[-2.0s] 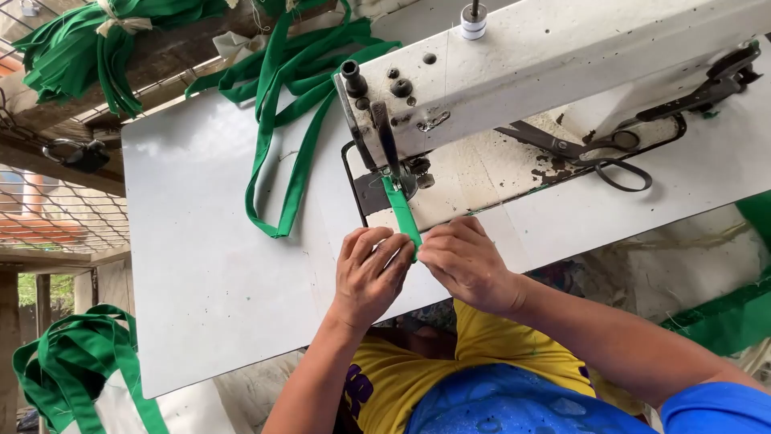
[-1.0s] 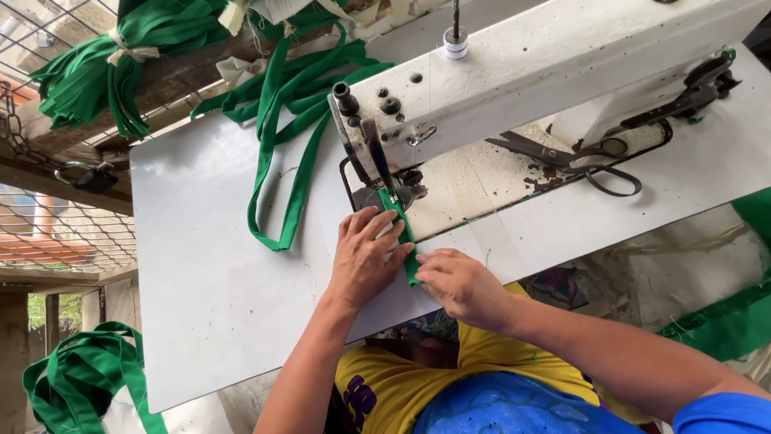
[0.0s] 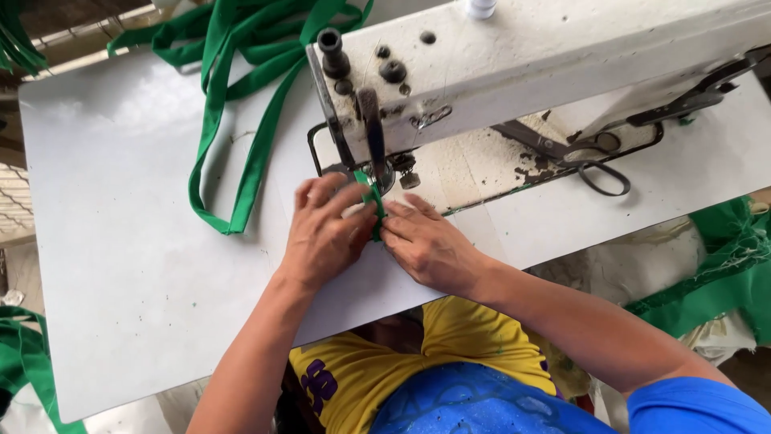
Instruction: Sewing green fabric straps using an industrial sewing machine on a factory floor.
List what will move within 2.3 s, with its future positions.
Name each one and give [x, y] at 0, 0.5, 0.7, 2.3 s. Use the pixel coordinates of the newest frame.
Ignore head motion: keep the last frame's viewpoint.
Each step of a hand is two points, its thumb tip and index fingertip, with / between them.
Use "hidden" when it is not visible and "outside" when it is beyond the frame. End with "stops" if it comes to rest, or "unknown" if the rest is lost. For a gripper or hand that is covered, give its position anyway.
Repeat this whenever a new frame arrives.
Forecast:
green fabric strap: [372, 197] [370, 182] [367, 184] [331, 112]
loose tangle of green straps: [239, 48] [239, 48] [239, 48] [151, 44]
left hand: [372, 216]/[374, 208] [366, 221]/[374, 200] [365, 227]/[370, 205] [309, 101]/[281, 34]
right hand: [381, 245]/[379, 232] [379, 229]/[377, 203] [379, 233]/[379, 205] [490, 219]/[497, 189]

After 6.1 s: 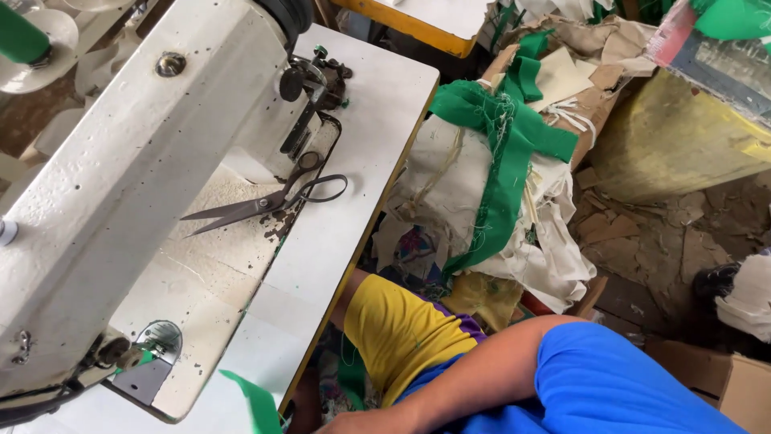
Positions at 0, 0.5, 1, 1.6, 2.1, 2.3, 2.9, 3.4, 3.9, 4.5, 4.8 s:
green fabric strap: [258, 404] [284, 409] outside outside outside outside outside outside outside outside outside
right hand: outside [297, 427]/[290, 421] outside outside outside outside outside outside outside outside outside

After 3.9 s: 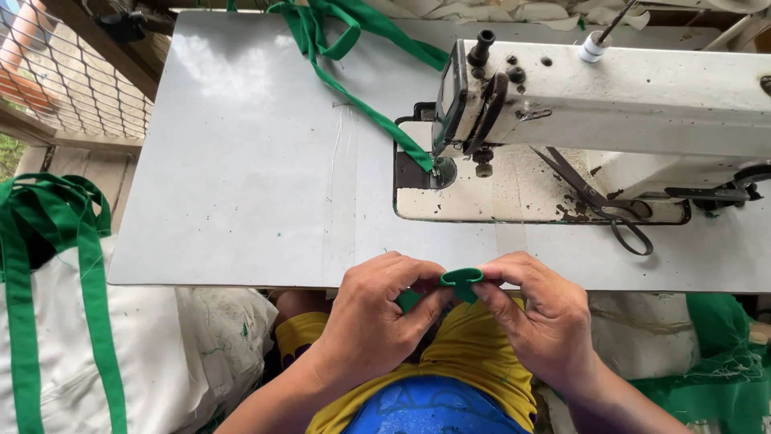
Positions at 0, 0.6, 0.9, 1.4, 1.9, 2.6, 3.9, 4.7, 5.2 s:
green fabric strap: [458, 285] [459, 266] [456, 270] [459, 286] [456, 276] [431, 268] [412, 319] [420, 312] [411, 294]
left hand: [453, 292]/[448, 283] [447, 259]/[443, 255] [448, 268]/[440, 263] [442, 293]/[441, 290] [443, 276]/[439, 272] [432, 246]/[433, 254] [422, 290]/[424, 278] [430, 279]/[432, 276] [403, 239]/[404, 236]
right hand: [480, 287]/[481, 273] [489, 263]/[484, 261] [485, 265]/[478, 258] [478, 300]/[483, 264] [478, 273]/[475, 270] [444, 249]/[447, 249] [423, 291]/[420, 282] [439, 320]/[429, 301] [424, 288]/[428, 286]

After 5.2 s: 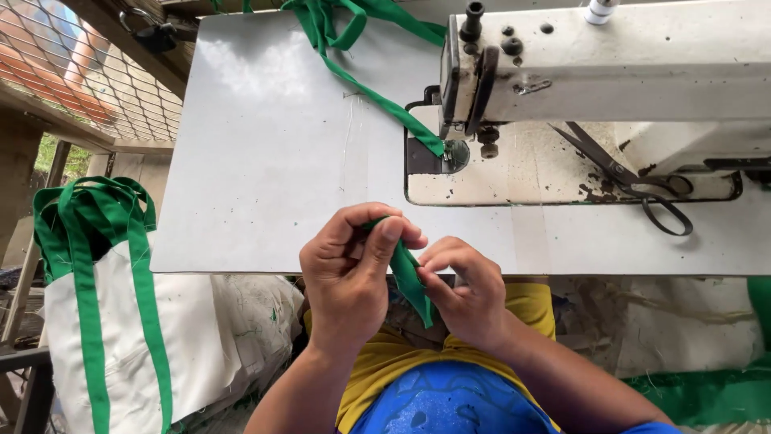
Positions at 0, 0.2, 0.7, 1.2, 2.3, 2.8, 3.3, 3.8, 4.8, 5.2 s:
green fabric strap: [408, 277] [410, 267] [401, 277] [408, 269] [416, 250] [418, 258] [416, 269] [443, 245] [449, 240] [454, 234]
left hand: [393, 222]/[396, 219] [391, 215]/[395, 213] [399, 229]/[400, 224] [389, 228]/[391, 217] [414, 210]/[420, 196] [422, 215]/[434, 195] [430, 223]/[440, 197] [451, 194]/[450, 180] [448, 174]/[445, 156] [451, 178]/[445, 152]
right hand: [425, 271]/[429, 269] [430, 278]/[428, 277] [409, 274]/[412, 277] [412, 274]/[416, 270] [425, 272]/[419, 262] [432, 279]/[426, 268] [433, 294]/[421, 290] [445, 243]/[445, 236] [449, 203]/[448, 199] [459, 205]/[450, 198]

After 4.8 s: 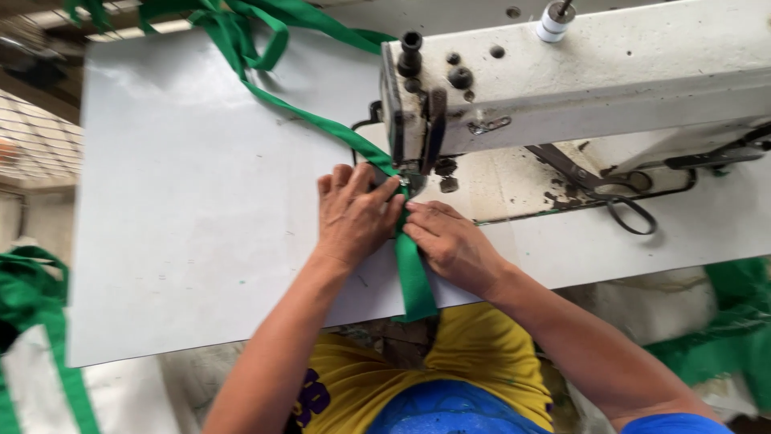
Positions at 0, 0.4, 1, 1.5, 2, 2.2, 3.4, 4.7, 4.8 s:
green fabric strap: [413, 275] [417, 266] [419, 277] [408, 321] [417, 324] [422, 335] [426, 330] stops
left hand: [402, 201]/[396, 181] [406, 204]/[395, 176] [400, 196]/[392, 162] [403, 396]/[412, 382] [416, 414]/[418, 390] outside/[427, 400] [439, 433]/outside outside outside
right hand: [407, 236]/[406, 229] [419, 233]/[407, 225] [439, 347]/[442, 332] outside/[400, 429] [450, 369]/[442, 366] [446, 420]/[442, 420] outside outside outside

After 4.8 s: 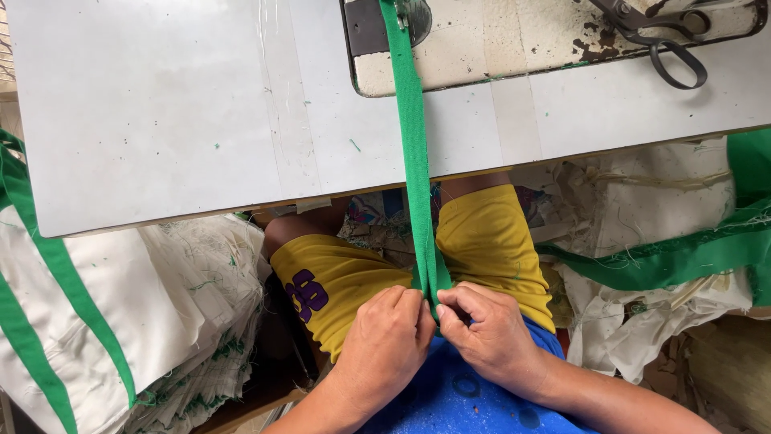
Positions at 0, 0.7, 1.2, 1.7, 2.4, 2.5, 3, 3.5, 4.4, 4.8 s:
green fabric strap: [418, 193] [415, 184] [413, 186] [422, 157] [419, 157] [422, 155] [423, 163] [423, 165] [421, 157] [422, 157]
left hand: [427, 307]/[411, 322] [426, 311]/[421, 307] [411, 281]/[409, 298] [405, 199]/[411, 197] [430, 194]/[418, 189] [428, 190]/[419, 187] [429, 176]/[417, 182] [418, 178]/[409, 187] [430, 198]/[426, 204] [425, 191]/[420, 206]
right hand: [440, 306]/[438, 304] [435, 319]/[417, 302] [421, 302]/[411, 283] [426, 277]/[425, 267] [434, 281]/[431, 277] [441, 288]/[430, 278] [454, 274]/[449, 273] [448, 278]/[442, 268] [438, 291]/[431, 277] [436, 289]/[433, 279]

